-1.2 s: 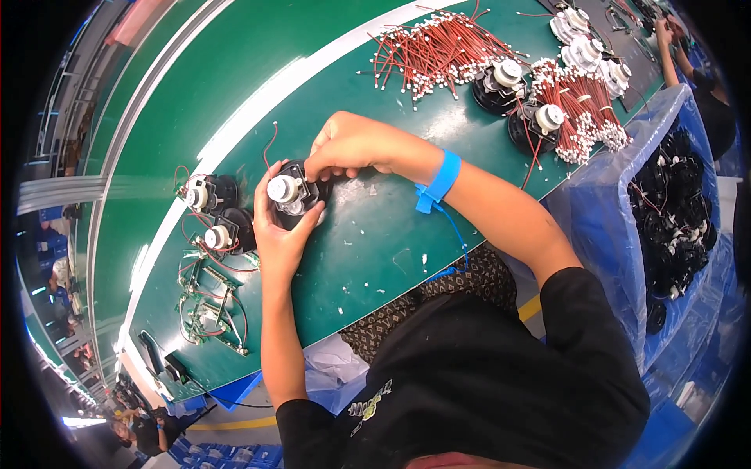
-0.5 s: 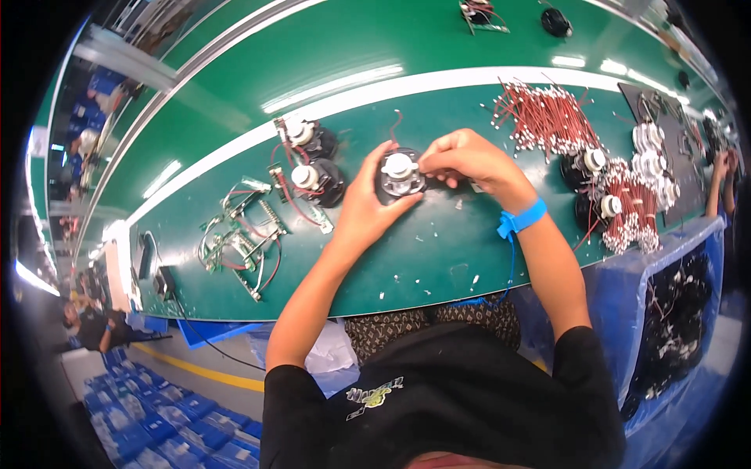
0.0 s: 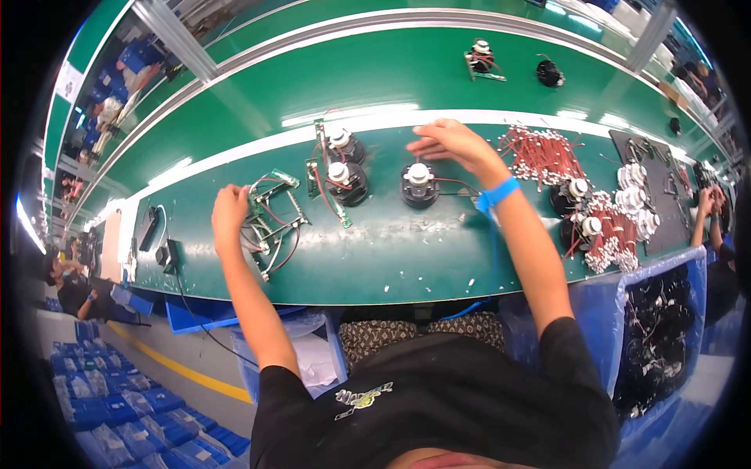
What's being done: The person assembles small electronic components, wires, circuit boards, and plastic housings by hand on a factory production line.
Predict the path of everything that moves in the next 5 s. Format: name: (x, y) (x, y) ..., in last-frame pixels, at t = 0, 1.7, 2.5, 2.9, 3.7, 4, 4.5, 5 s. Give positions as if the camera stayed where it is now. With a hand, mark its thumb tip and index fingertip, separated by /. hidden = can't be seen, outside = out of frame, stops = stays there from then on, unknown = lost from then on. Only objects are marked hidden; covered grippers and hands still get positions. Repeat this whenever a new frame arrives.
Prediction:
green circuit boards with wires: (261, 190) (399, 209) (394, 210) (383, 201) (405, 204) stops
red wire with white connectors: (455, 188) hidden hidden (453, 186) (414, 182) (417, 180) (415, 183) hidden
left hand: (235, 188)/(230, 191) (373, 178)/(389, 160) (376, 176)/(390, 161) (363, 167)/(383, 157) (386, 173)/(403, 157) (393, 178)/(403, 157) (393, 182)/(401, 162) (397, 182)/(409, 167)
right hand: (416, 128)/(416, 136) (403, 176)/(408, 169) (405, 168)/(405, 150) (466, 194)/(467, 185) (417, 182)/(416, 172) (414, 184)/(414, 173) (411, 187)/(415, 177) (421, 179)/(422, 163)

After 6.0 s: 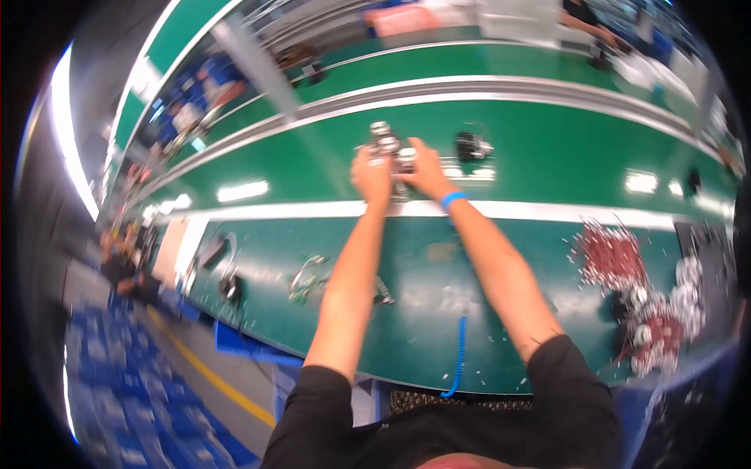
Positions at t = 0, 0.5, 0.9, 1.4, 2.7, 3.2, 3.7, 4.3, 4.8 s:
black motor assembly with white cap: (404, 162) (342, 175) stops
black motor assembly with circuit boards: (383, 157) (367, 165) (325, 183) stops
black motor assembly with circuit boards: (387, 144) (377, 144) (329, 161) stops
green circuit boards with wires: (397, 188) (374, 179) (374, 179) (374, 179) hidden hidden hidden hidden hidden
black motor assembly with white cap: (472, 147) (472, 147) (450, 150) (451, 267) (484, 277) (494, 277) (480, 269) (483, 274) (476, 279)
red wire with white connectors: hidden hidden hidden hidden (566, 224) (568, 261) (558, 270) (563, 278) (553, 291)
left hand: (387, 156)/(369, 149) (372, 155)/(343, 142) (425, 310)/(427, 289) (430, 285)/(418, 243) (484, 306)/(473, 246) (489, 303)/(480, 250) (474, 290)/(469, 244) (481, 301)/(470, 247) (446, 277)/(453, 244)
right hand: (396, 178)/(410, 140) (408, 154)/(414, 128) (450, 159)/(456, 131) (471, 222)/(451, 253) (579, 227)/(576, 206) (528, 249)/(516, 239) (508, 251)/(501, 251) (502, 267)/(500, 267) (497, 277)/(494, 279)

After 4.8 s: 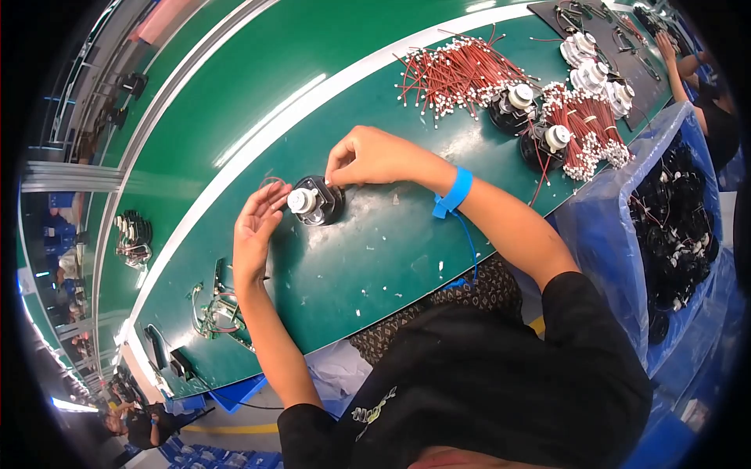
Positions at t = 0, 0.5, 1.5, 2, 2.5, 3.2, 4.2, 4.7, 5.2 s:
green circuit boards with wires: hidden hidden (240, 281) (240, 281) (236, 263) (265, 207) (304, 219) (316, 229) (327, 243)
red wire with white connectors: (331, 183) (337, 199) (349, 197) (355, 191) (366, 240) stops
left hand: (288, 220)/(276, 182) (337, 228)/(284, 168) (356, 219)/(298, 167) (209, 276)/(197, 269) (202, 264)/(205, 255) (219, 201)/(218, 195) (282, 223)/(277, 194) (286, 215)/(295, 193) (300, 213)/(321, 196)
right hand: (333, 182)/(335, 184) (333, 200)/(342, 200) (341, 192)/(351, 198) (340, 179)/(366, 178) (317, 163)/(312, 153) (321, 126)/(330, 129) (328, 131)/(318, 129) (320, 196)/(311, 189) (323, 209)/(317, 200)

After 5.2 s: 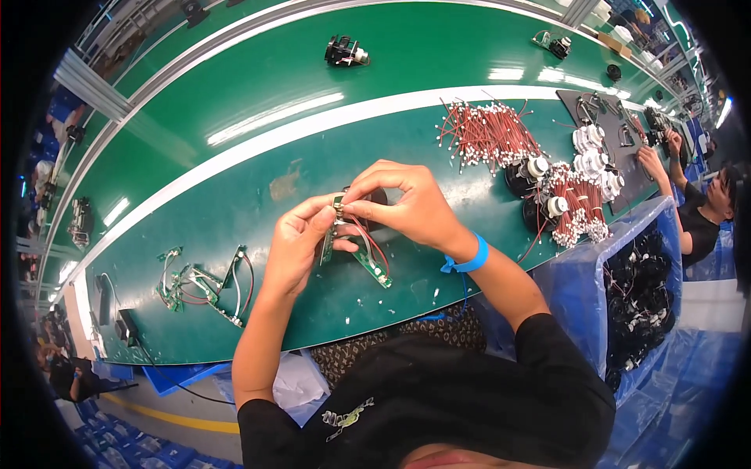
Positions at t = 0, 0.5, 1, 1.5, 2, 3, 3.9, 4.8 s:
black motor assembly with white cap: (371, 211) (371, 211) (371, 211) (330, 203) (296, 196) (185, 171) stops
green circuit boards with wires: (352, 240) (347, 242) (349, 243) (347, 252) (291, 192) hidden (175, 182) (175, 182)
black motor assembly with white cap: (345, 52) (345, 52) (345, 52) (345, 52) (345, 52) (243, 89) (328, 187) (320, 186)
red wire with white connectors: (376, 251) (376, 251) (376, 251) (345, 253) (316, 256) hidden (211, 197) (211, 197)
red wire with white connectors: hidden hidden hidden hidden hidden hidden (367, 160) (348, 181)
left hand: (329, 206)/(347, 197) (328, 208)/(341, 197) (343, 218)/(351, 207) (333, 224)/(341, 214) (320, 197)/(270, 147) (239, 102)/(237, 76) (346, 210)/(313, 165) (335, 204)/(310, 173)
right hand: (353, 209)/(350, 199) (347, 206)/(347, 196) (355, 209)/(352, 190) (349, 224)/(339, 208) (335, 178)/(323, 186) (420, 143)/(419, 139) (361, 165)/(359, 156) (352, 184)/(353, 177)

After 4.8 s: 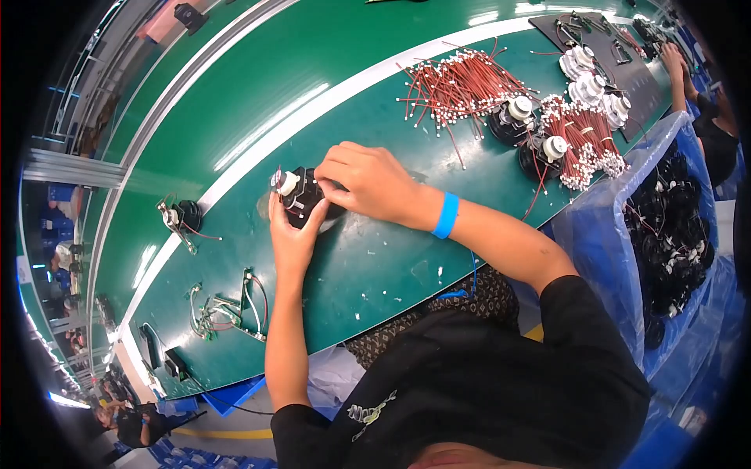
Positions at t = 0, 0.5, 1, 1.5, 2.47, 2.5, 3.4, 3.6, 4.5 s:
black motor assembly with white cap: (299, 193) (304, 197) (308, 201) (312, 203) (341, 180) stops
green circuit boards with wires: (251, 305) (251, 305) (251, 305) (251, 305) (251, 305) (251, 305) (250, 281) (257, 253) (331, 227)
red wire with white connectors: (323, 182) (316, 186) (318, 187) (323, 188) (344, 235) (344, 235) (344, 235) (344, 235) hidden
left hand: (322, 205)/(293, 182) (326, 208)/(302, 184) (331, 209)/(311, 187) (338, 209)/(309, 190) (256, 332)/(240, 319) (255, 332)/(238, 318) (267, 303)/(261, 294) (239, 256)/(241, 239) (304, 221)/(308, 197)
right hand: (326, 184)/(325, 177) (327, 187)/(321, 180) (330, 190)/(324, 182) (333, 191)/(329, 185) (330, 141)/(322, 134) (330, 138)/(322, 131) (313, 143)/(308, 134) (320, 163)/(311, 160) (322, 211)/(318, 206)

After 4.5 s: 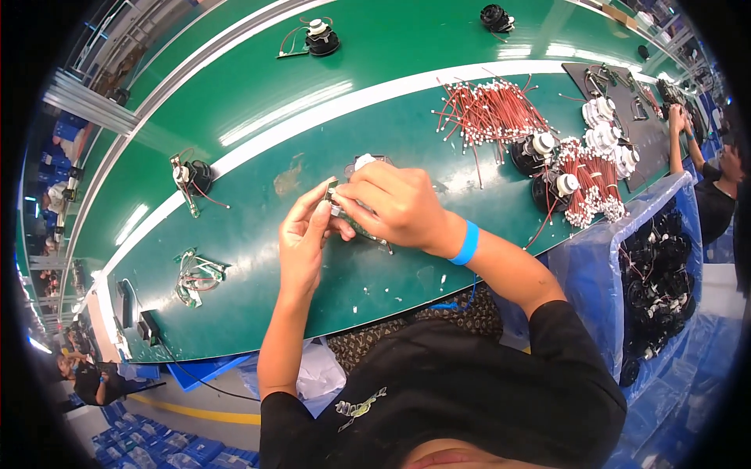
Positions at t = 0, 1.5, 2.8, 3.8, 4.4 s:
green circuit boards with wires: (349, 217) (345, 216) (334, 210) (350, 227) (356, 226)
red wire with white connectors: hidden (367, 164) (337, 175) (344, 171) (342, 168)
left hand: (326, 204)/(332, 182) (323, 190)/(326, 174) (299, 193)/(309, 164) (321, 200)/(324, 172) (328, 203)/(327, 174)
right hand: (347, 198)/(347, 192) (370, 202)/(372, 188) (345, 193)/(335, 183) (341, 201)/(343, 190) (343, 200)/(346, 190)

